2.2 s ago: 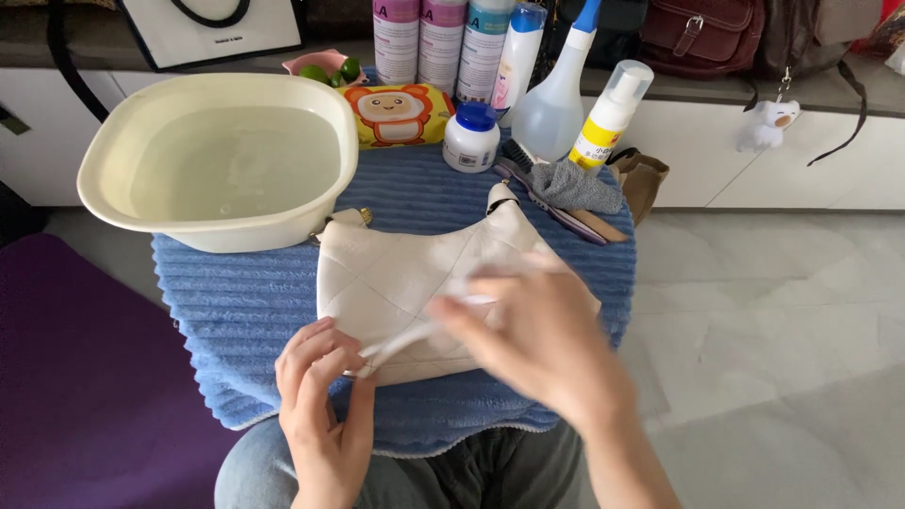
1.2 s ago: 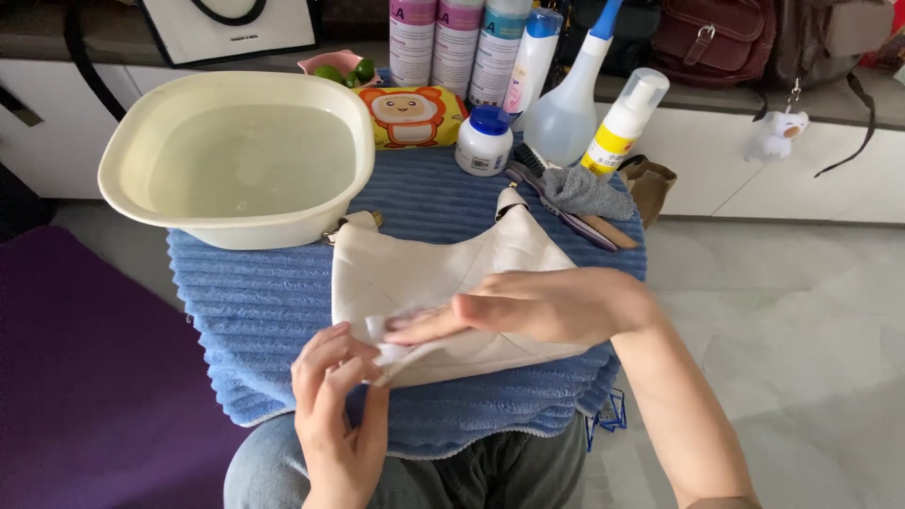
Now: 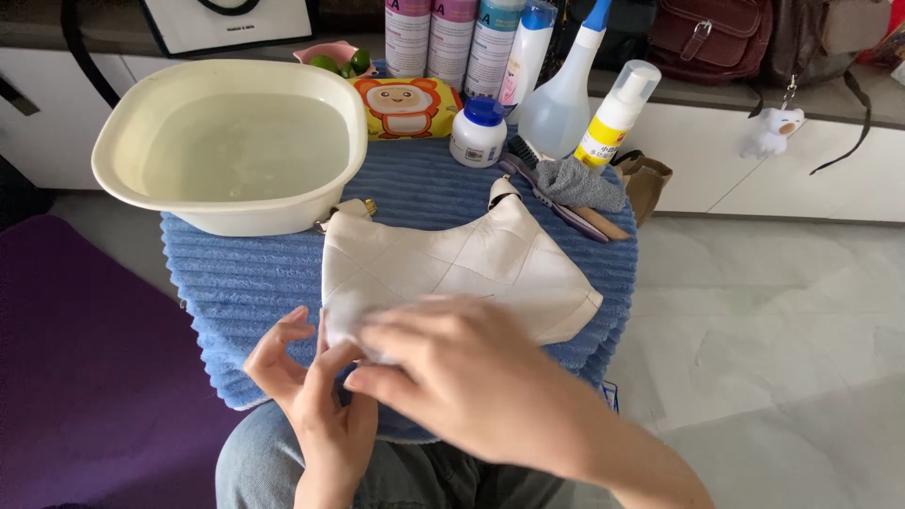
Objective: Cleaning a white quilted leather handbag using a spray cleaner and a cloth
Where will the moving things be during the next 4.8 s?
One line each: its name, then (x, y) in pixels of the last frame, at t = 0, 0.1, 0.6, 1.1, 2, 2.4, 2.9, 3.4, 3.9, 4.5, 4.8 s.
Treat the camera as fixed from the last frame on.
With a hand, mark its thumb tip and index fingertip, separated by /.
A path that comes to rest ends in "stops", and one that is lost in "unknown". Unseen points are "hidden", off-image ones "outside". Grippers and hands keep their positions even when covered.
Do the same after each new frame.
small white wipe: (351, 325) (341, 322) (534, 282) (396, 316) (504, 296) (472, 301) (507, 273) (377, 303) (525, 264) (505, 285) (412, 312)
left hand: (368, 359)/(359, 349) (368, 360)/(358, 349) (368, 361)/(360, 352) (374, 356)/(364, 343) (377, 341)/(353, 304) (376, 342)/(356, 302) (386, 346)/(360, 301) (385, 358)/(358, 307) (391, 352)/(361, 306) stops
right hand: (358, 372)/(368, 328) (364, 366)/(348, 328) (549, 284)/(547, 278) (406, 396)/(410, 312) (450, 390)/(497, 312) (396, 427)/(453, 324) (488, 325)/(508, 263) (378, 339)/(366, 287) (515, 286)/(508, 272) (518, 280)/(509, 267) (415, 307)/(416, 287)

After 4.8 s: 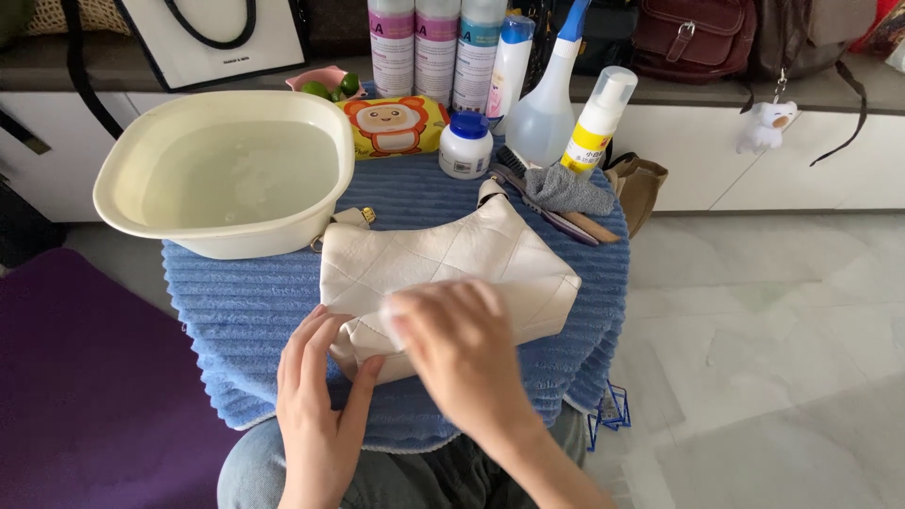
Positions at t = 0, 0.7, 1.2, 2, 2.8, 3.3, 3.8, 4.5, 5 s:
white quilted handbag: (441, 280) (436, 295) (433, 293) (438, 295) (426, 286) (441, 289) (441, 295) (453, 288) (497, 266)
small white wipe: (392, 322) (496, 291) (444, 305) (497, 295) (445, 293) (421, 305) (417, 332) (568, 251) (643, 234)
left hand: (378, 364)/(346, 318) (380, 364)/(346, 319) (379, 366)/(348, 323) (378, 362)/(344, 321) (359, 373)/(342, 313) (346, 395)/(343, 319) (328, 393)/(337, 318) (341, 276)/(325, 258) (394, 317)/(339, 203)
right hand: (395, 318)/(393, 298) (499, 285)/(489, 278) (453, 311)/(440, 295) (477, 362)/(475, 313) (449, 331)/(443, 325) (453, 319)/(433, 309) (449, 346)/(428, 341) (586, 286)/(575, 264) (645, 284)/(634, 251)

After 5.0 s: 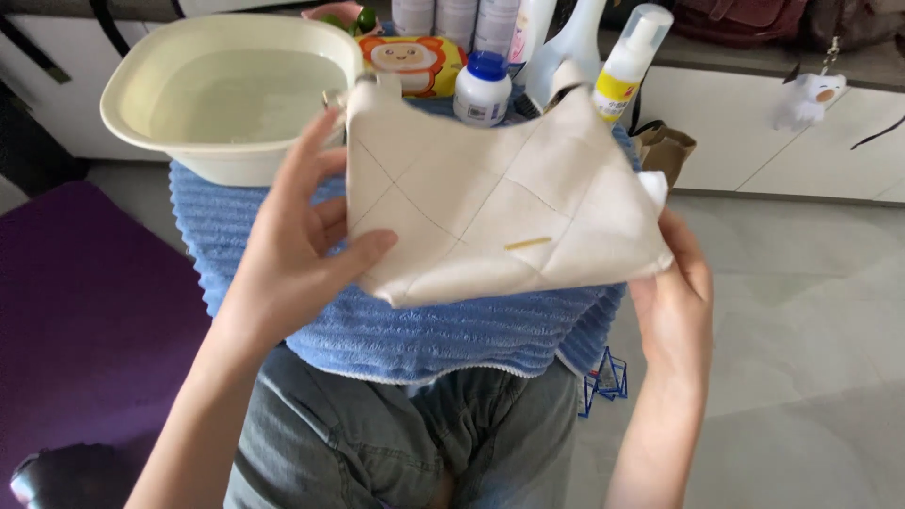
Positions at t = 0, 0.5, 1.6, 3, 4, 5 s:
white quilted handbag: (495, 205) (463, 221) (428, 215) (425, 220) (431, 206) (419, 216)
small white wipe: (653, 189) (605, 200) (509, 237) (463, 177) (288, 231) (317, 322)
left hand: (383, 243)/(332, 114) (409, 201)/(362, 159) (319, 180)/(334, 191) (330, 194)/(344, 206) (194, 202)/(317, 149) (162, 204)/(304, 154)
right hand: (649, 242)/(642, 208) (599, 217)/(604, 190) (509, 249)/(499, 224) (474, 186)/(462, 162) (328, 261)/(289, 235) (338, 300)/(321, 305)

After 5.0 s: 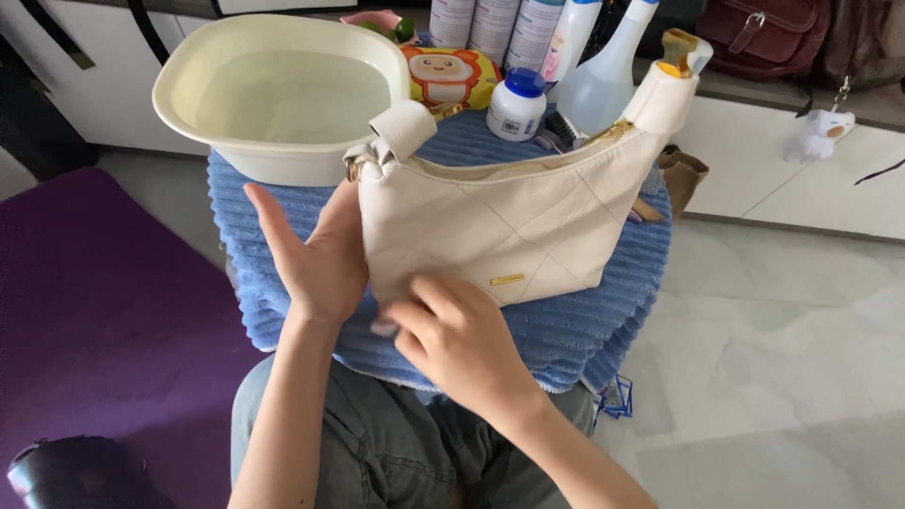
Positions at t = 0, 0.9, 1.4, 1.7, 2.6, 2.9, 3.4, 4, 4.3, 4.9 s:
small white wipe: (383, 327) (462, 328) (533, 234) (427, 305) (549, 221) (553, 189) (520, 249) (395, 313) (587, 256) (501, 308)
left hand: (253, 200)/(385, 160) (421, 258)/(415, 168) (409, 213)/(399, 184) (402, 213)/(395, 183) (398, 215)/(395, 186) (405, 222)/(406, 193) (396, 213)/(391, 179) (401, 217)/(397, 184) (398, 217)/(390, 182) (404, 218)/(399, 187)
right hand: (405, 307)/(388, 311) (461, 320)/(471, 315) (526, 229)/(530, 218) (425, 311)/(415, 295) (557, 216)/(561, 210) (546, 195)/(550, 186) (533, 256)/(527, 244) (422, 309)/(420, 308) (586, 271)/(586, 264) (507, 320)/(493, 303)

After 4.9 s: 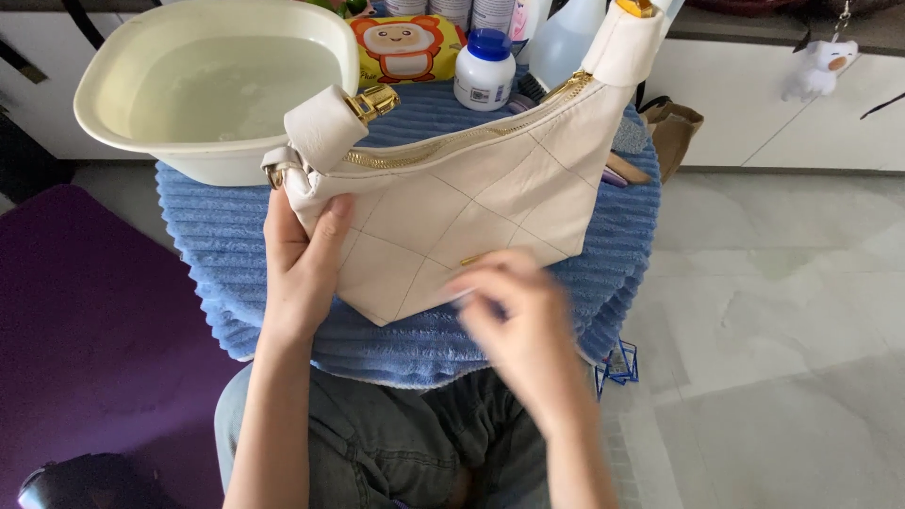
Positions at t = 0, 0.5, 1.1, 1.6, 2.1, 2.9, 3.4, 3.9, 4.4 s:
white quilted handbag: (452, 215) (456, 213) (454, 218) (446, 215) (473, 241) (509, 216) (508, 217) (463, 224) (438, 232)
small white wipe: (460, 294) (375, 341) (653, 173) (561, 194) hidden hidden (644, 216) (465, 305) (507, 212)
left hand: (343, 206)/(335, 173) (343, 205)/(330, 169) (338, 209)/(323, 170) (338, 206)/(327, 171) (357, 179)/(329, 134) (545, 164)/(532, 101) (559, 174)/(538, 134) (490, 163)/(482, 134) (472, 176)/(465, 137)
right hand: (468, 305)/(450, 290) (388, 340)/(384, 324) (660, 170)/(671, 155) (564, 194)/(574, 196) (641, 225)/(652, 207) (550, 271)/(554, 226) (626, 232)/(660, 219) (483, 316)/(463, 304) (509, 222)/(535, 209)

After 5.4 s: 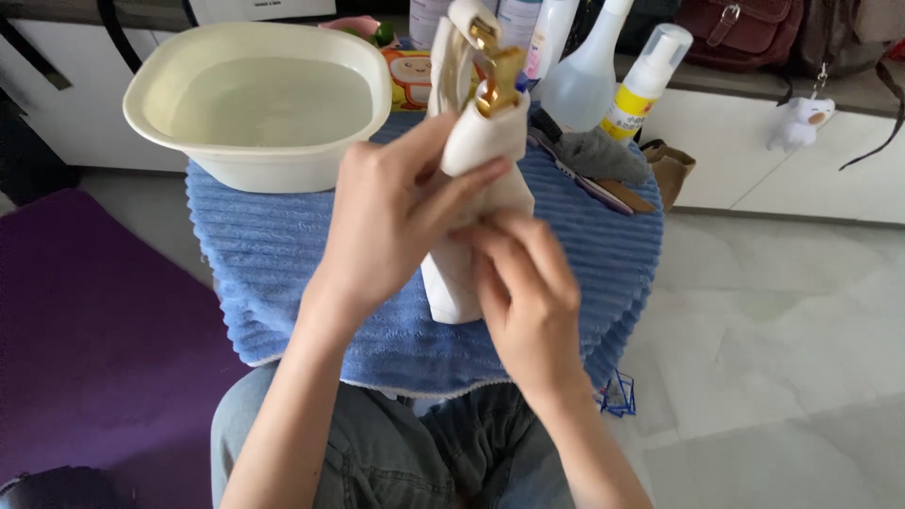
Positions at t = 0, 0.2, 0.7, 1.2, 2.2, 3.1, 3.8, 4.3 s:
white quilted handbag: (474, 205) (487, 214) (480, 217) (476, 216) (463, 212) (448, 214) (486, 214) (465, 217)
small white wipe: (462, 270) (448, 278) (436, 313) (425, 291) hidden (454, 306) (448, 270) (457, 348)
left hand: (492, 168)/(488, 140) (510, 173)/(497, 152) (512, 155)/(488, 143) (504, 157)/(484, 147) (481, 174)/(477, 136) (471, 170)/(467, 138) (507, 169)/(497, 148) (400, 115)/(447, 89)
right hand: (475, 253)/(463, 230) (469, 299)/(456, 273) (462, 327)/(441, 305) (437, 301)/(426, 282) (472, 290)/(477, 272) (465, 315)/(470, 279) (441, 285)/(441, 273) (468, 349)/(461, 338)

